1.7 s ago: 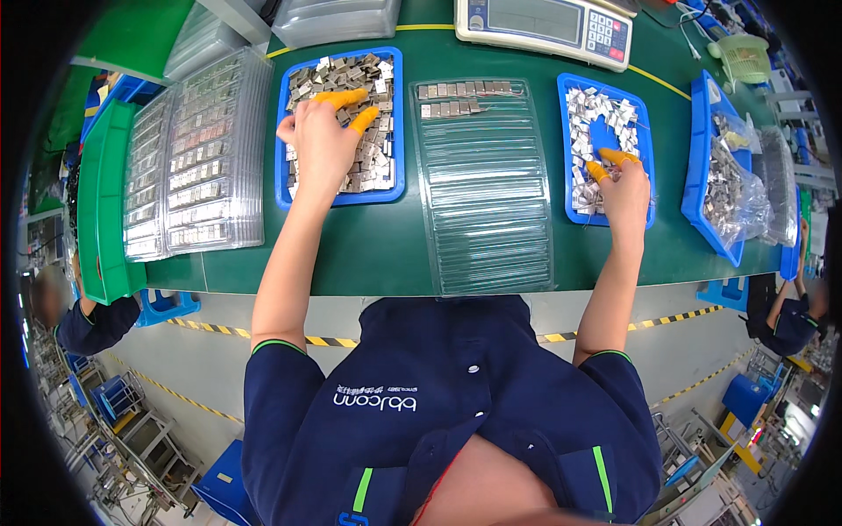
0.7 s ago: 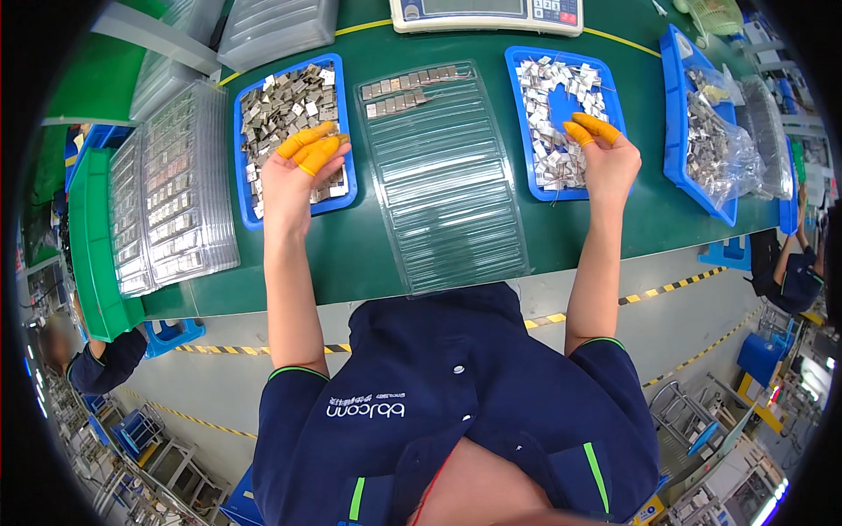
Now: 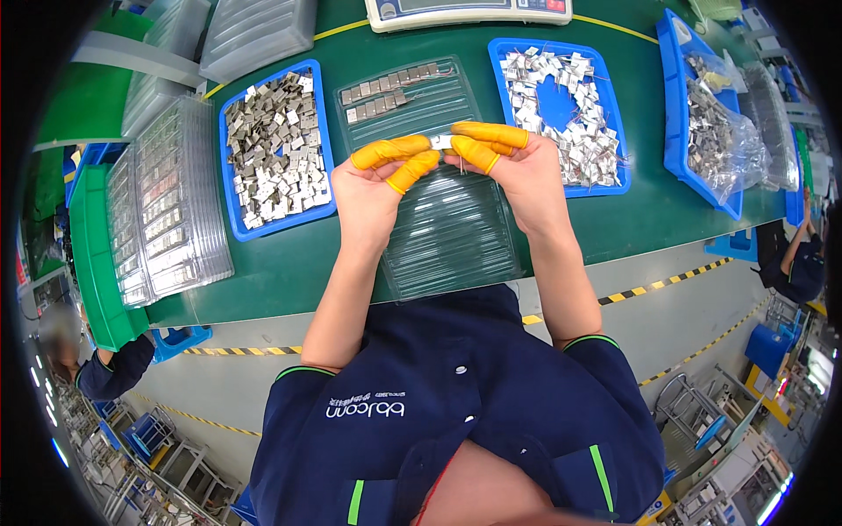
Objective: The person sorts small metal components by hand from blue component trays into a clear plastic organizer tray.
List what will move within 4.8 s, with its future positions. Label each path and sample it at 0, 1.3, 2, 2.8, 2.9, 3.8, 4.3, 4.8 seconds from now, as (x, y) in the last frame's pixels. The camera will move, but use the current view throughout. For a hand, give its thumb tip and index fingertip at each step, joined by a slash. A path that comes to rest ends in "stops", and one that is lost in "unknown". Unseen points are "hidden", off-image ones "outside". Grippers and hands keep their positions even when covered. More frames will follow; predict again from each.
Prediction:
small metal connector shell: (432, 143) (440, 201) (406, 96) stops
small metal connector shell: hidden hidden hidden hidden hidden (294, 137) (360, 147) (326, 179)
small white wired insert: (443, 141) (446, 199) hidden hidden hidden hidden hidden hidden
small white wired insert: hidden hidden hidden hidden hidden (552, 121) (493, 101) (364, 171)
left hand: (426, 161)/(419, 141) (428, 208)/(429, 186) (424, 204)/(411, 168) (364, 199)/(352, 171) (310, 181)/(297, 162) (298, 145)/(291, 132) (362, 160)/(357, 139) (321, 191)/(310, 174)
right hand: (465, 148)/(456, 128) (447, 204)/(442, 186) (435, 91)/(436, 86) (524, 85)/(525, 71) (548, 120)/(552, 102) (554, 124)/(560, 101) (500, 116)/(500, 100) (391, 171)/(376, 162)

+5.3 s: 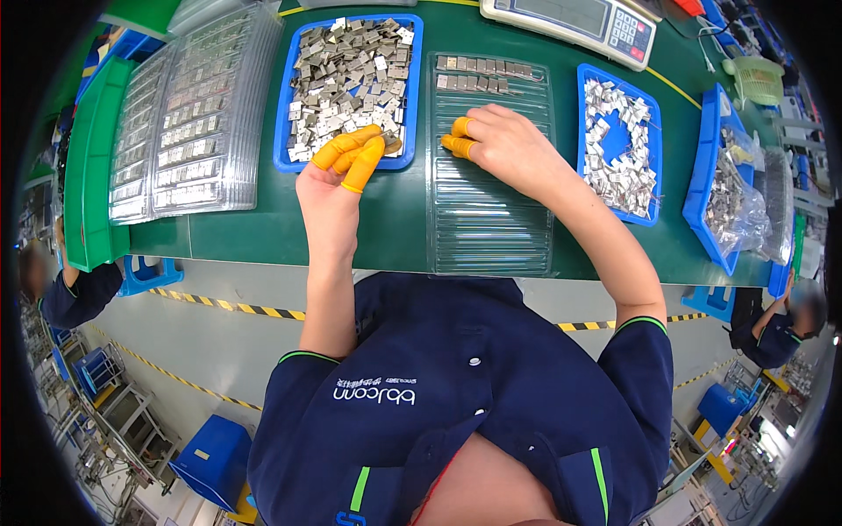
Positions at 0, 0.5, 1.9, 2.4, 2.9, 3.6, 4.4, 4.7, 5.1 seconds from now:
small metal connector shell: (391, 143) (447, 146) (497, 175) (481, 151) (514, 90) stops
small metal connector shell: hidden hidden hidden hidden hidden hidden (391, 65) (447, 105) (488, 121)
small white wired insert: (445, 142) (478, 142) (507, 177) hidden hidden hidden hidden hidden hidden
left hand: (377, 150)/(370, 129) (431, 156)/(427, 131) (486, 183)/(488, 156) (478, 149)/(476, 143) (451, 113)/(455, 103) (375, 78)/(363, 64) (387, 72)/(386, 55) (445, 113)/(442, 90) (487, 131)/(483, 110)
right hand: (471, 153)/(462, 145) (495, 145)/(484, 129) (503, 187)/(502, 166) (502, 165)/(505, 146) (542, 102)/(534, 90) (598, 124)/(604, 104) (620, 150)/(631, 132) (612, 160)/(622, 147) (628, 150)/(636, 133)

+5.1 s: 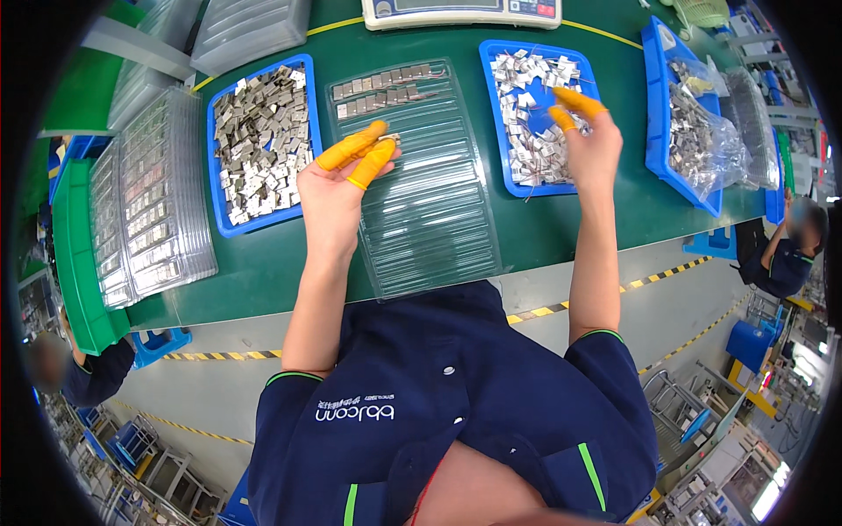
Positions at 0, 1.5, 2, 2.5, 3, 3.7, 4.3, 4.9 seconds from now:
small metal connector shell: (389, 137) (426, 185) (413, 159) (430, 91) (420, 90) stops
small metal connector shell: hidden hidden hidden hidden hidden (270, 150) (309, 131) (354, 143)
small white wired insert: (551, 100) (435, 186) hidden hidden hidden hidden hidden hidden
left hand: (384, 150)/(379, 128) (415, 197)/(417, 173) (408, 165)/(400, 160) (315, 167)/(331, 154) (254, 192)/(253, 182) (273, 156)/(261, 148) (305, 145)/(298, 128) (348, 152)/(346, 132)
right hand: (559, 115)/(562, 94) (435, 196)/(433, 176) (429, 173)/(425, 143) (456, 94)/(452, 83) (499, 84)/(499, 64) (552, 114)/(557, 103) (562, 104)/(571, 93) (543, 117)/(545, 104)

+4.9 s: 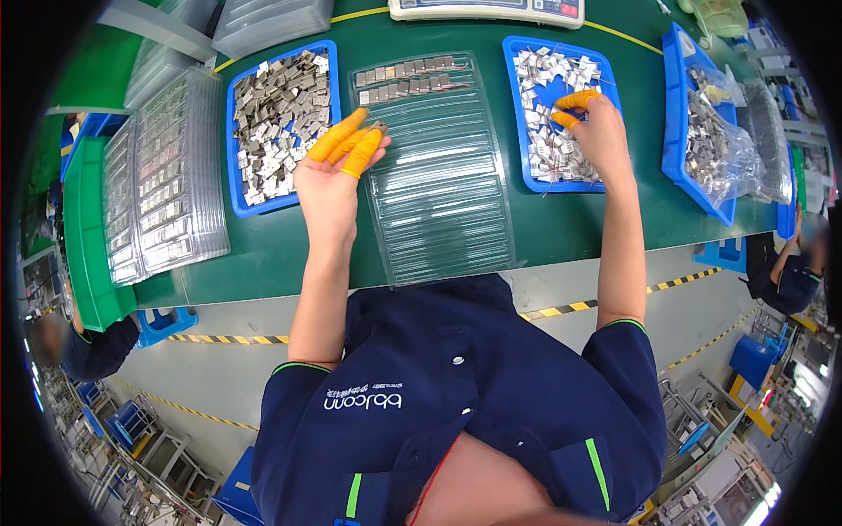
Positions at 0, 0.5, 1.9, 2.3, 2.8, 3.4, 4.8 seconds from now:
small metal connector shell: (376, 129) (438, 144) (460, 183) (464, 173) (432, 121) (444, 150) (440, 79)
small white wired insert: (554, 109) (453, 143) (471, 183) (468, 174) (438, 120) (449, 148) hidden
left hand: (370, 138)/(368, 118) (432, 158)/(426, 135) (442, 190)/(441, 168) (448, 174)/(450, 151) (419, 132)/(421, 111) (430, 155)/(435, 135) (422, 80)/(424, 66)
right hand: (563, 116)/(565, 103) (473, 149)/(472, 131) (477, 195)/(470, 175) (472, 180)/(471, 159) (467, 138)/(471, 114) (452, 171)/(446, 158) (471, 87)/(464, 74)

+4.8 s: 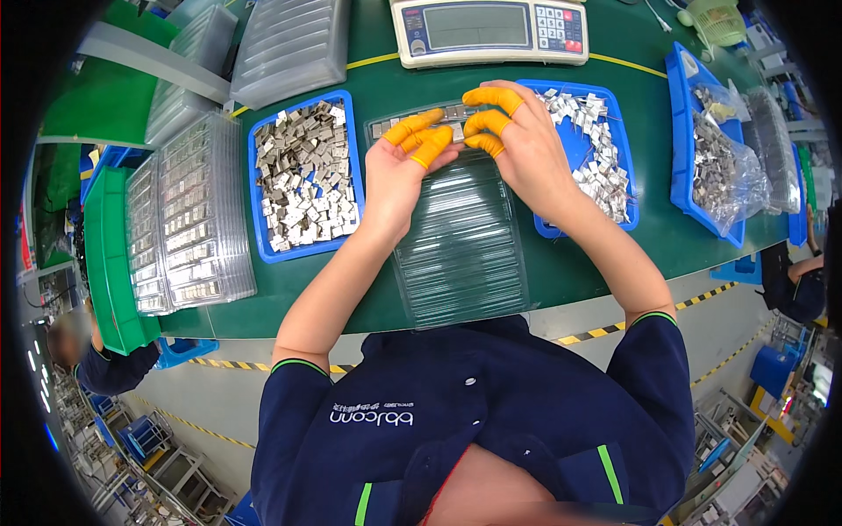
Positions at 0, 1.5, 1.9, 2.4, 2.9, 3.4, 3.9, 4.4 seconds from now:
small metal connector shell: hidden hidden hidden hidden hidden (328, 182) (351, 176) (414, 191)
small white wired insert: hidden hidden hidden hidden hidden (589, 156) (575, 120) (413, 187)
left hand: (438, 132)/(438, 117) (475, 276)/(461, 212) (442, 263)/(422, 211) (423, 276)/(413, 247) (335, 239)/(323, 222) (328, 189)/(313, 180) (348, 188)/(347, 172) (411, 211)/(408, 188)
right hand: (485, 138)/(477, 125) (548, 205)/(554, 172) (459, 177)/(439, 148) (459, 174)/(430, 140) (589, 192)/(598, 160) (599, 168)/(605, 156) (573, 134)/(576, 115) (430, 195)/(416, 176)

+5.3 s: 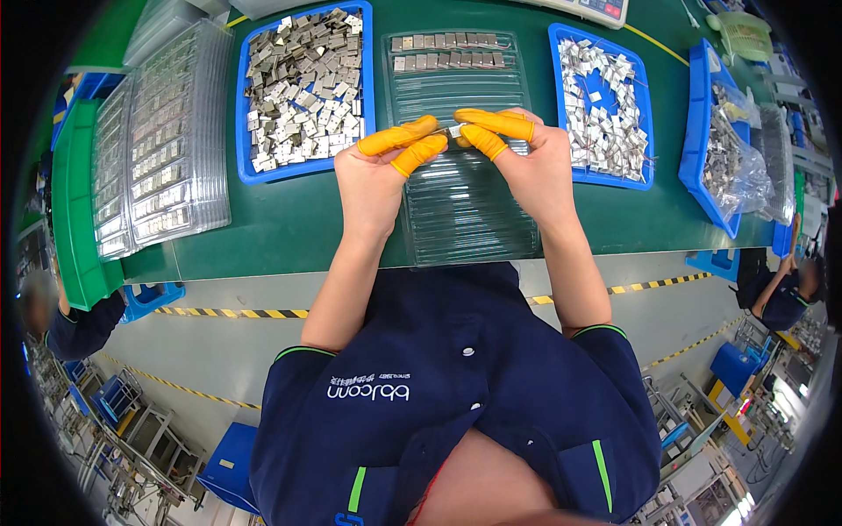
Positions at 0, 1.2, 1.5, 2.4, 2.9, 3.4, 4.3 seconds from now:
small metal connector shell: (443, 134) (465, 155) (466, 147) (424, 104) (409, 85) (411, 71) (411, 71)
small white wired insert: (457, 131) (471, 154) hidden hidden hidden hidden hidden
left hand: (433, 144)/(428, 124) (452, 160)/(455, 142) (452, 150)/(448, 147) (432, 167)/(424, 139) (471, 227)/(460, 176) (467, 217)/(466, 161) (282, 122)/(276, 101)
right hand: (471, 136)/(468, 114) (473, 163)/(474, 152) (484, 149)/(482, 124) (454, 113)/(451, 100) (441, 90)/(433, 74) (585, 128)/(612, 99) (600, 107)/(615, 83)

